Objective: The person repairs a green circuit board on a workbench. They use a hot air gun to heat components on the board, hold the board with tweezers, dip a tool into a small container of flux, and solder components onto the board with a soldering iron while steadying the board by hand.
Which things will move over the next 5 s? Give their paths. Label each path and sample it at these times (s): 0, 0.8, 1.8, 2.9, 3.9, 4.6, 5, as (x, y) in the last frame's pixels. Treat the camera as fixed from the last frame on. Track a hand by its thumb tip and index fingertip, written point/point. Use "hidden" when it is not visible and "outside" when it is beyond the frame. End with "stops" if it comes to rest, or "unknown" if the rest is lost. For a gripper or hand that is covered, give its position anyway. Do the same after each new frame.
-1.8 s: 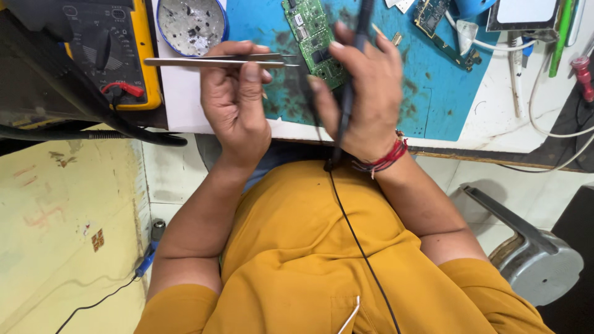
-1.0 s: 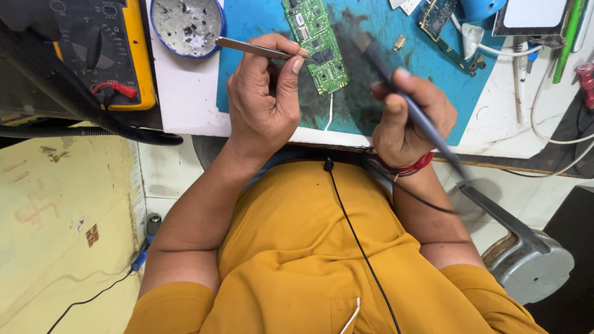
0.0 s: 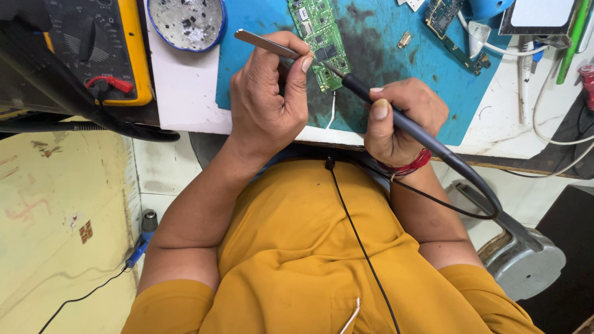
gray soldering iron: (405, 123) (409, 124) (406, 123) (428, 116) (408, 128) stops
right hand: (380, 96)/(383, 92) (383, 95)/(383, 94) (382, 95)/(382, 93) (393, 94)/(403, 79) (367, 94)/(374, 91) stops

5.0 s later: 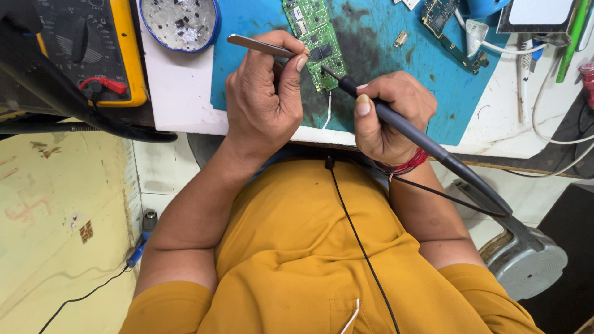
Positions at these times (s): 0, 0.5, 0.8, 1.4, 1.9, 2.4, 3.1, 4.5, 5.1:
gray soldering iron: (405, 127) (418, 123) (413, 122) (425, 121) (417, 97) (421, 125) (406, 124) (404, 122) (409, 122)
right hand: (361, 91)/(368, 92) (372, 92)/(381, 88) (368, 89)/(378, 88) (382, 92)/(387, 88) (388, 60)/(397, 56) (384, 90)/(390, 91) (368, 92)/(376, 95) (364, 90)/(372, 92) (370, 89)/(376, 90)

